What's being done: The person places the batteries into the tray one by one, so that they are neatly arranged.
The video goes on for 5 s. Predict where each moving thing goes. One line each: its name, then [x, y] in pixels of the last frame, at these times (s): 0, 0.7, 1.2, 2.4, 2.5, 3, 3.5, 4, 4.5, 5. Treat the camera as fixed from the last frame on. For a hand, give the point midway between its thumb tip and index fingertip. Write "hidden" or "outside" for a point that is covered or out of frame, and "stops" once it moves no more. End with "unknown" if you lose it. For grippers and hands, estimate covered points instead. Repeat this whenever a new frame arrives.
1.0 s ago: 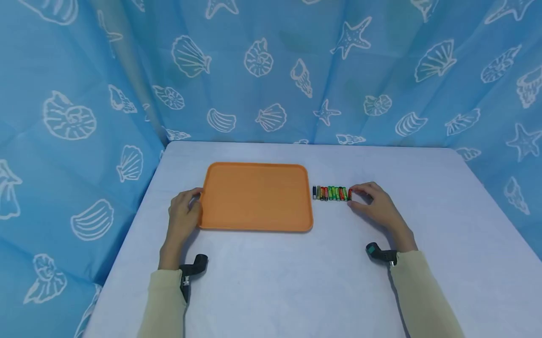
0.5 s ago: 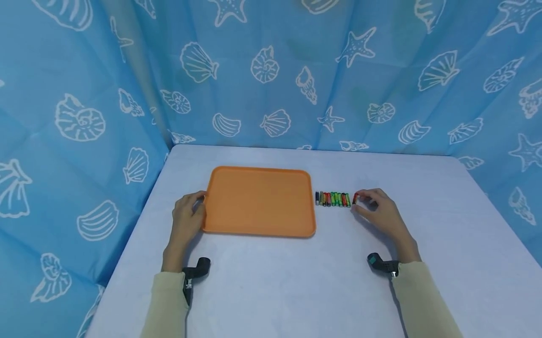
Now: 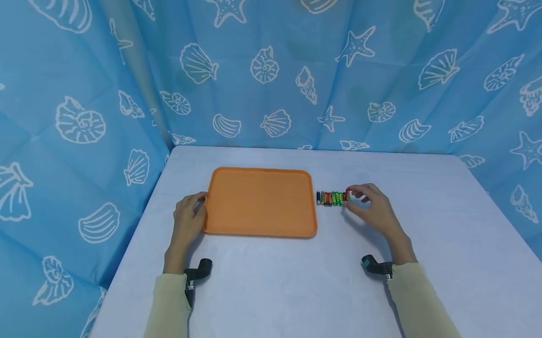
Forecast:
red and black battery: [347, 194] [328, 192] [315, 187] [276, 187] [274, 187] [261, 188] [248, 187] [237, 187] [227, 188] [219, 189]
right hand: [347, 195] [328, 192] [317, 188] [280, 188] [277, 188] [264, 188] [252, 188] [242, 188] [232, 188] [224, 190]

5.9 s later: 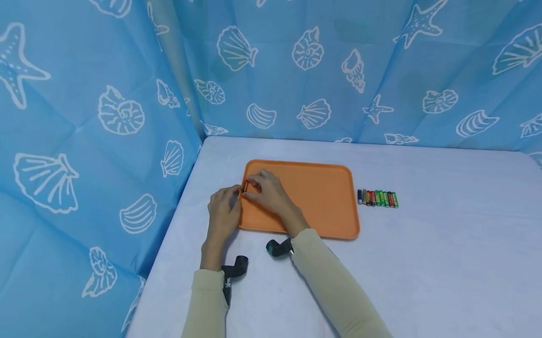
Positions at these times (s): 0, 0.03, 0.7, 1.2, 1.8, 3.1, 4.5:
right hand: [251, 188] [251, 188] [256, 188] [264, 183] [293, 186] [364, 193] [397, 198]

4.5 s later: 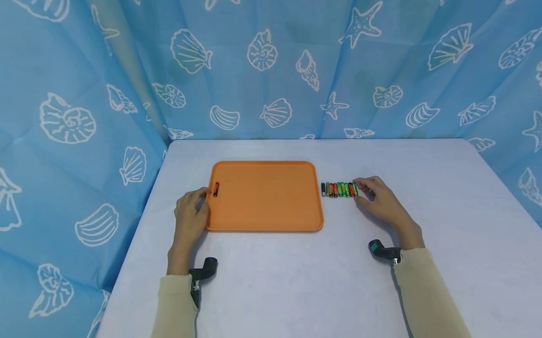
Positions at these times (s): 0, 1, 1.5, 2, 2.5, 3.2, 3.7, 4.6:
green battery: [356, 189] [351, 186] [324, 185] [304, 189] [291, 190] [268, 192] [248, 190] [234, 191]
right hand: [357, 189] [350, 186] [325, 186] [307, 190] [294, 192] [271, 193] [252, 191] [239, 192]

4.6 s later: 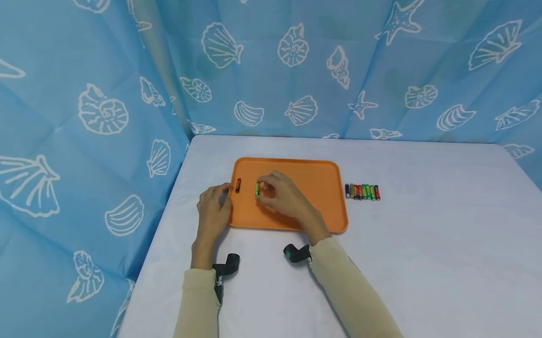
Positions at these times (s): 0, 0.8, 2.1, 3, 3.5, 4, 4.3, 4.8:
green battery: [257, 189] [246, 186] stops
right hand: [262, 190] [250, 188] [249, 186] [288, 186] [308, 190] [333, 186] [356, 182] [381, 183]

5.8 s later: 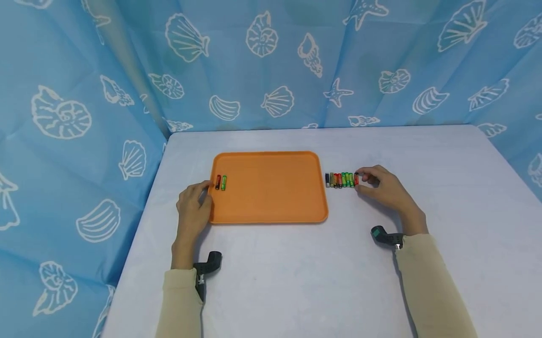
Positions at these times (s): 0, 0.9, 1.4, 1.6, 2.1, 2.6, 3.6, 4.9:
red battery with black tip: [357, 179] [349, 174] [333, 177] [327, 178] [316, 179] [302, 181] [281, 184] [249, 188]
right hand: [358, 180] [350, 175] [335, 177] [331, 179] [319, 180] [307, 183] [287, 186] [257, 188]

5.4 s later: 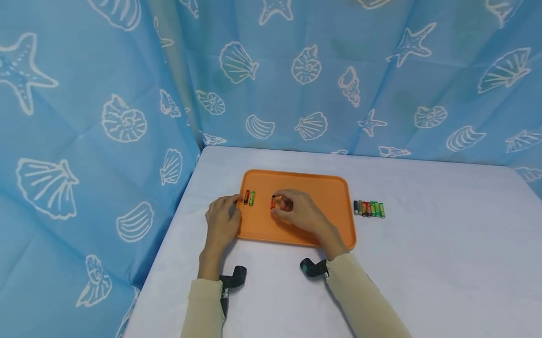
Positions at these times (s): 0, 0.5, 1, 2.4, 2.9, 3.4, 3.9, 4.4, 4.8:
red battery with black tip: [273, 203] [258, 199] [249, 198] [336, 223] stops
green battery: [382, 210] [382, 210] [382, 210] [382, 210] [382, 210] [382, 210] [378, 207] [340, 213] [332, 213]
right hand: [277, 203] [268, 200] [261, 199] [338, 201] [377, 203] [382, 214] [378, 206] [342, 215] [335, 214]

